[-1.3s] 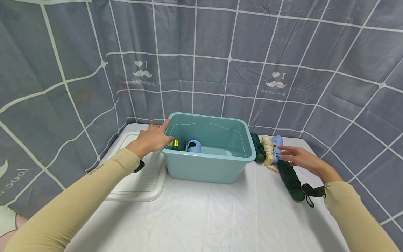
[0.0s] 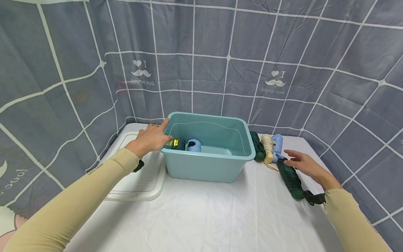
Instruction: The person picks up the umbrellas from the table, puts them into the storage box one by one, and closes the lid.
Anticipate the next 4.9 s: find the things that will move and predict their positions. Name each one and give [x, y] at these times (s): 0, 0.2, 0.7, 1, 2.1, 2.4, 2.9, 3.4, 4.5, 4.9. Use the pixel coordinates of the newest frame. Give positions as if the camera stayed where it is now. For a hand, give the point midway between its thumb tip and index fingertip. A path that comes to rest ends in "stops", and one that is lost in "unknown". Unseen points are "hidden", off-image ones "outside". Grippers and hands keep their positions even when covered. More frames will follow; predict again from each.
dark green folded umbrella: [290, 178] [290, 178] [290, 178] [290, 179] [290, 179] [290, 179] [289, 172] [286, 164] [277, 147] [273, 141]
right hand: [282, 157] [282, 158] [281, 164] [281, 166] [283, 167] [283, 167] [283, 160] [280, 151] [272, 133] [268, 127]

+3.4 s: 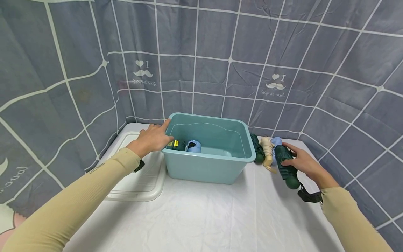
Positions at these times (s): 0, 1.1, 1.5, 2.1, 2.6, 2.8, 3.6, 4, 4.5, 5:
dark green folded umbrella: [286, 166] [277, 150] [273, 143] [266, 138] [260, 135] [255, 133] [235, 133] [228, 135] [222, 137] [218, 141]
right hand: [280, 153] [272, 136] [268, 130] [261, 124] [253, 120] [250, 119] [229, 121] [220, 123] [212, 127] [208, 132]

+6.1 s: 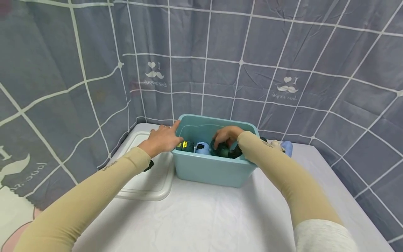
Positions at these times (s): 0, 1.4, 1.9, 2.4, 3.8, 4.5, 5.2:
right hand: [211, 144] [206, 148] [207, 148] [208, 148] [217, 139] [235, 132] [253, 125]

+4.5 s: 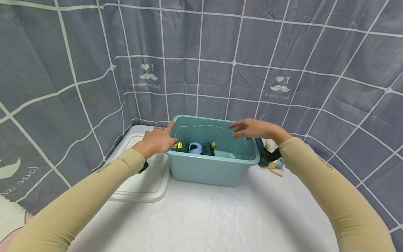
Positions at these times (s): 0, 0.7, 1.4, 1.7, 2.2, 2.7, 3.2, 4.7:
light blue folded umbrella: [280, 160] [280, 160] [280, 160] [280, 160] [280, 160] [280, 160] [280, 160] [284, 153]
right hand: [229, 132] [246, 124] [264, 127] [268, 130] [273, 136] [277, 142] [279, 146] [281, 152]

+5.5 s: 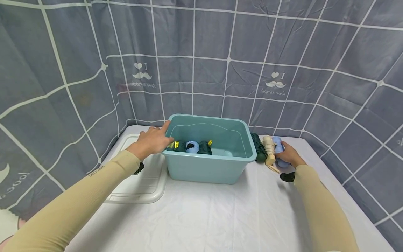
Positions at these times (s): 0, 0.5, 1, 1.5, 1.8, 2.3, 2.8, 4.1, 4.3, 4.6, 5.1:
light blue folded umbrella: [280, 151] [280, 152] [283, 152] [286, 154] [289, 155] [292, 156] [292, 153] [285, 137] [283, 136] [280, 133] [273, 130]
right hand: [278, 148] [279, 148] [282, 150] [286, 151] [289, 152] [293, 153] [294, 150] [285, 133] [284, 131] [280, 128] [271, 124]

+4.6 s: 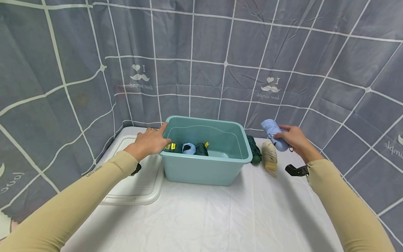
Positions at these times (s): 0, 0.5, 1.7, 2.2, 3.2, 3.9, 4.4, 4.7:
light blue folded umbrella: [275, 135] [269, 132] [247, 132] [237, 134] [225, 141] [222, 143] [218, 143] [217, 144]
right hand: [275, 131] [267, 127] [243, 127] [234, 130] [220, 137] [216, 139] [213, 143] [212, 144]

